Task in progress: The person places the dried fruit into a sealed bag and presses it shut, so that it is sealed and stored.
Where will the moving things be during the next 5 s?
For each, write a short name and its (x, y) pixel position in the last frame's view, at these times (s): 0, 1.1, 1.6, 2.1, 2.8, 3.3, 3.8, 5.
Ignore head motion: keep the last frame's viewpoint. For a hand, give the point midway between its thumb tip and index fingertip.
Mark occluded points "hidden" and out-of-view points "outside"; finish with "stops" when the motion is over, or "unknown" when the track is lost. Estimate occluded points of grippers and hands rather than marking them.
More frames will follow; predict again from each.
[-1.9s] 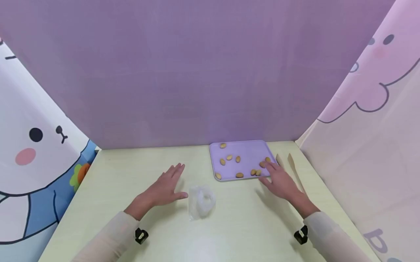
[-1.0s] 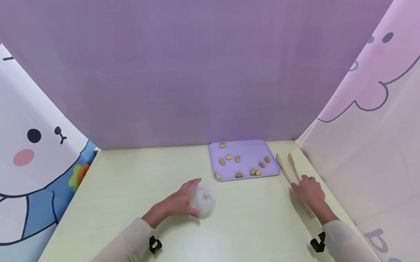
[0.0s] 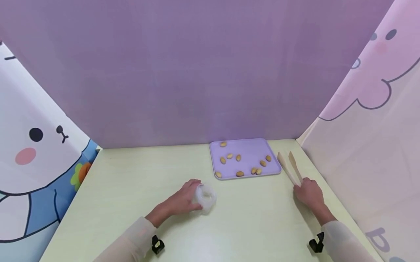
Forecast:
cream tongs: (292, 172) (286, 163) (271, 162) (261, 162) (252, 163) (251, 163) stops
left hand: (200, 195) (202, 194) (201, 187) stops
right hand: (300, 186) (292, 173) (280, 171) (270, 174) (262, 174) (260, 171) stops

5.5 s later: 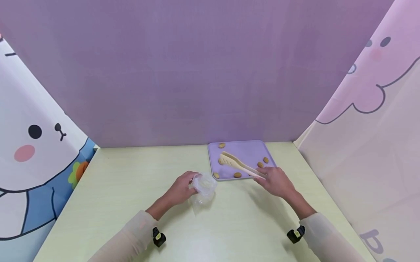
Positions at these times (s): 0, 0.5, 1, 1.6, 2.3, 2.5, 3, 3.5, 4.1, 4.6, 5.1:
cream tongs: (241, 166) (237, 172) (231, 178) (231, 176) (236, 172) (236, 173) (235, 176) (234, 176) (234, 177) (235, 176) (237, 171)
right hand: (254, 175) (250, 181) (243, 187) (243, 185) (247, 179) (247, 180) (246, 183) (245, 184) (245, 184) (246, 183) (248, 179)

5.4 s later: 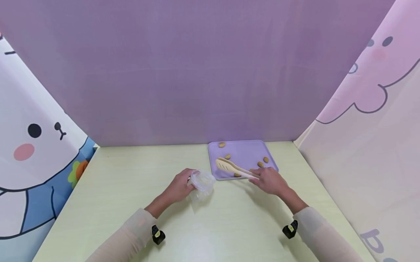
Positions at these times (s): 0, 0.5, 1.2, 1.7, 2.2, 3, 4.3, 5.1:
cream tongs: (238, 170) (236, 169) (233, 172) (229, 177) (229, 177) (236, 167) stops
right hand: (248, 176) (247, 177) (245, 180) (242, 184) (242, 184) (248, 177) (246, 175) (244, 177)

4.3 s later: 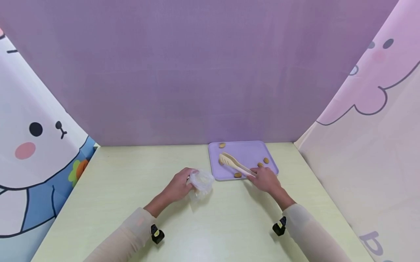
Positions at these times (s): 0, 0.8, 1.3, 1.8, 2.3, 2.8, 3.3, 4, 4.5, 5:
cream tongs: (238, 166) (236, 167) (236, 167) (236, 166) (239, 166) (240, 166) (240, 166) (242, 166) (241, 169) (238, 174)
right hand: (246, 175) (245, 178) (244, 176) (245, 175) (248, 175) (249, 176) (250, 176) (253, 176) (255, 179) (252, 183)

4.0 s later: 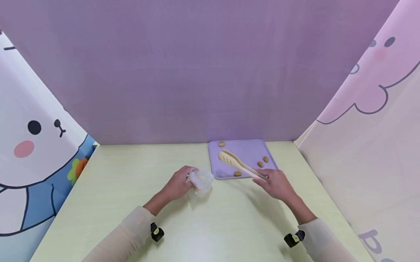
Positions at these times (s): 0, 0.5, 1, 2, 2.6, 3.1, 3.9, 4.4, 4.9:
cream tongs: (241, 165) (241, 168) (237, 174) (233, 176) (238, 166) (241, 161) stops
right hand: (253, 175) (254, 178) (251, 182) (244, 184) (250, 175) (253, 170) stops

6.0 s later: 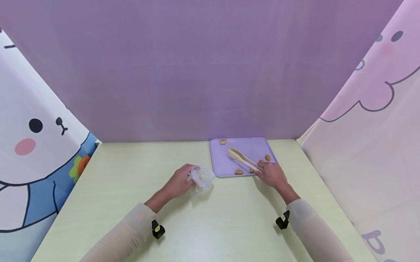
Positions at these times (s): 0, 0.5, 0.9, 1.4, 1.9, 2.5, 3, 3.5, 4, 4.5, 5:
cream tongs: (245, 160) (245, 161) (243, 162) (241, 164) (240, 165) (240, 167) (237, 172) (232, 175) (228, 174) (230, 167) (236, 160)
right hand: (255, 171) (255, 169) (254, 172) (252, 173) (251, 174) (252, 176) (249, 181) (244, 183) (240, 184) (242, 179) (247, 171)

